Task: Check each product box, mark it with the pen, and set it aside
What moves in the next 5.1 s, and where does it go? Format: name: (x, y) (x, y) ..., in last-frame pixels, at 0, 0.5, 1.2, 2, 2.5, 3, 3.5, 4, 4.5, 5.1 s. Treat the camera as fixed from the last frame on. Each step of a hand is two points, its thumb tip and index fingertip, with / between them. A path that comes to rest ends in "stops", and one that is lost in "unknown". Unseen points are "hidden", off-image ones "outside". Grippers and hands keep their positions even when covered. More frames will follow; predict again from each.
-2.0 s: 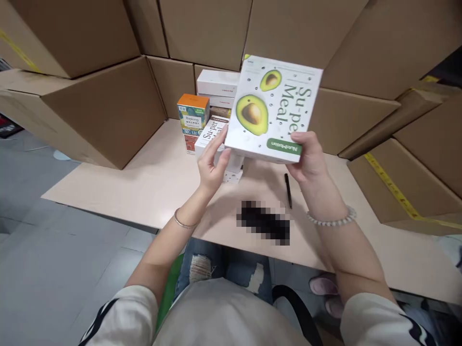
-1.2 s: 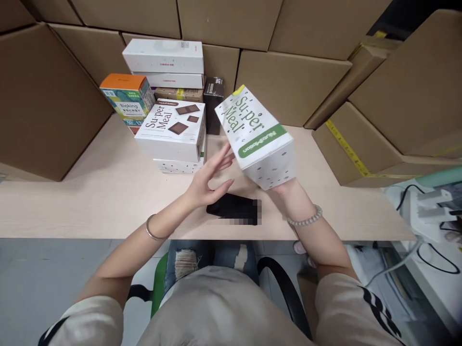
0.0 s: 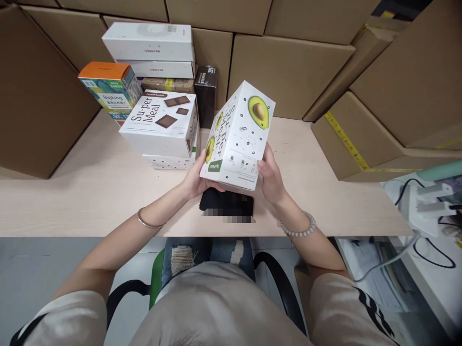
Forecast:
white avocado Super Meal box: (238, 137) (234, 152) (238, 148) (236, 153) (240, 151) (232, 145) (228, 143) (233, 142) (231, 141) (227, 138)
black pen: hidden hidden hidden hidden hidden hidden (253, 158) (257, 199) (299, 174) (252, 164)
left hand: (205, 148)/(226, 157) (220, 175)/(217, 159) (221, 165)/(209, 136) (232, 170)/(234, 155) (233, 173)/(229, 148) (242, 192)/(211, 143) (234, 179)/(215, 151) (236, 181)/(221, 151) (237, 179)/(221, 149) (237, 180)/(218, 147)
right hand: (254, 160)/(247, 133) (260, 168)/(248, 153) (252, 161)/(248, 142) (237, 165)/(238, 135) (239, 163)/(247, 133) unknown

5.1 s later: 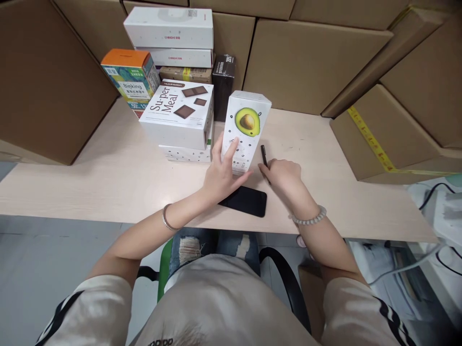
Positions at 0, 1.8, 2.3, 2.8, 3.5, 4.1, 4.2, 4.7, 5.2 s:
white avocado Super Meal box: (245, 130) hidden (240, 115) (241, 119) (241, 124) (279, 129) (288, 134) (292, 122) (284, 113)
black pen: (265, 160) hidden hidden (258, 167) stops
black smartphone: (244, 201) (246, 161) (243, 163) (253, 182) (236, 199) (239, 204) stops
right hand: (261, 163)/(270, 169) (245, 182)/(265, 150) (240, 184)/(264, 151) (252, 203)/(261, 169) (242, 213)/(237, 189) (250, 162)/(266, 142) (265, 150)/(270, 145) (298, 123)/(280, 121) (289, 115)/(274, 127)

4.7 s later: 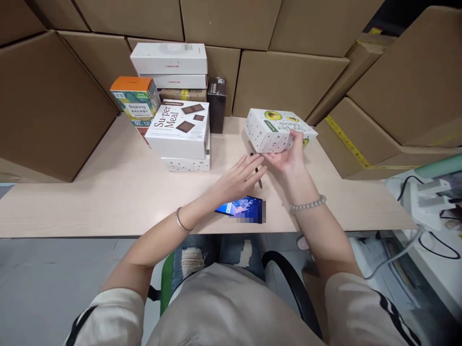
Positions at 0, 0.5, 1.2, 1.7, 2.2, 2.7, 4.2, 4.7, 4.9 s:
white avocado Super Meal box: (280, 131) (273, 124) (268, 122) (286, 123) stops
white chocolate Super Meal box: (178, 129) (178, 129) (178, 129) (179, 128) (179, 131) (217, 113) (259, 129) (244, 140) (250, 130)
left hand: (251, 178)/(266, 171) (251, 180)/(258, 178) (248, 178)/(246, 180) (241, 177)/(242, 168) unknown
right hand: (286, 132)/(270, 131) (277, 125)/(265, 136) (264, 127)/(263, 140) (186, 145)/(203, 114) (206, 160)/(194, 133) (237, 157)/(239, 133) (277, 138)/(261, 135) (272, 170)/(271, 130) (281, 177)/(278, 128)

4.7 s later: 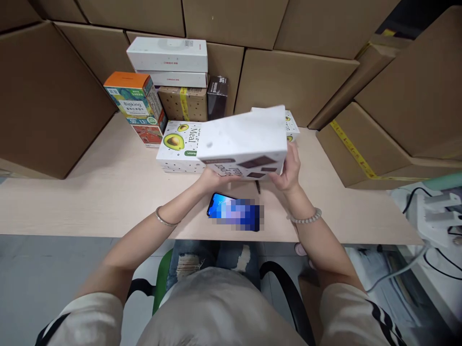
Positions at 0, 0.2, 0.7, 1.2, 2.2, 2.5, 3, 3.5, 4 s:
white chocolate Super Meal box: (243, 144) (250, 133) (248, 145) (245, 133) (253, 149) (252, 147) (252, 145) (239, 140) (240, 139)
black pen: (258, 186) (258, 186) (258, 186) (264, 186) (297, 178) (291, 176) (294, 145) (262, 175) (260, 177)
left hand: (242, 177)/(236, 163) (226, 154)/(236, 161) (222, 150)/(243, 163) (232, 160)/(225, 142) (238, 176)/(221, 138) unknown
right hand: (271, 177)/(273, 134) (280, 186)/(279, 133) (287, 164)/(266, 135) (254, 171)/(255, 167) (259, 160)/(267, 161) (257, 155)/(265, 158) (263, 151)/(270, 167) (255, 174)/(263, 186) (245, 228)/(245, 204)

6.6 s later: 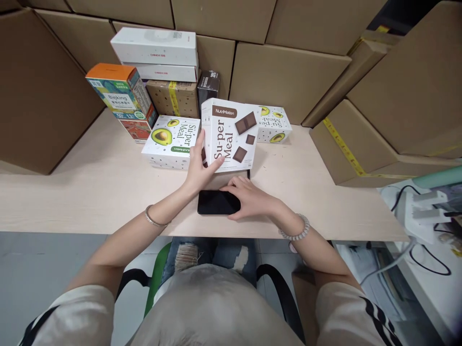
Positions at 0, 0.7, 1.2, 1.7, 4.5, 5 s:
white chocolate Super Meal box: (230, 135) (245, 155) (283, 110) (278, 110) (271, 109) (271, 109)
white avocado Super Meal box: (171, 141) (171, 141) (171, 141) (171, 141) (248, 152) (255, 160)
left hand: (224, 161)/(202, 129) (224, 161)/(225, 146) (221, 147)/(231, 160) (231, 167)/(233, 171) (224, 177)/(218, 143) (223, 167)/(210, 134)
right hand: (227, 218)/(218, 193) (268, 145)/(253, 155) (295, 105)/(282, 114) (291, 102)/(267, 125) (243, 161)/(241, 147) unknown

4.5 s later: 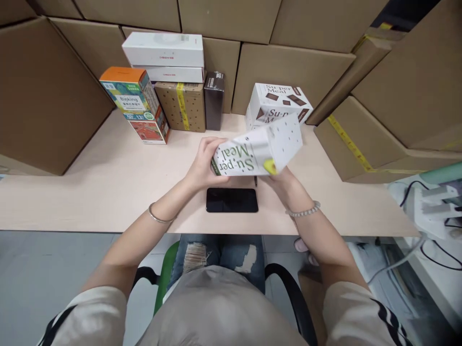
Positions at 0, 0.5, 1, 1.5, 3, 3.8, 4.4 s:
white avocado Super Meal box: (257, 149) (264, 156) (223, 124) (224, 129) (233, 135) (233, 133) (208, 122)
black pen: (256, 181) (256, 181) (256, 181) (256, 181) (273, 188) (276, 189) (248, 157)
left hand: (232, 174)/(227, 141) (231, 164)/(218, 132) (226, 159)/(222, 144) (207, 136)/(219, 136) (209, 145)/(229, 143) (208, 145)/(228, 144) (191, 140)/(211, 136)

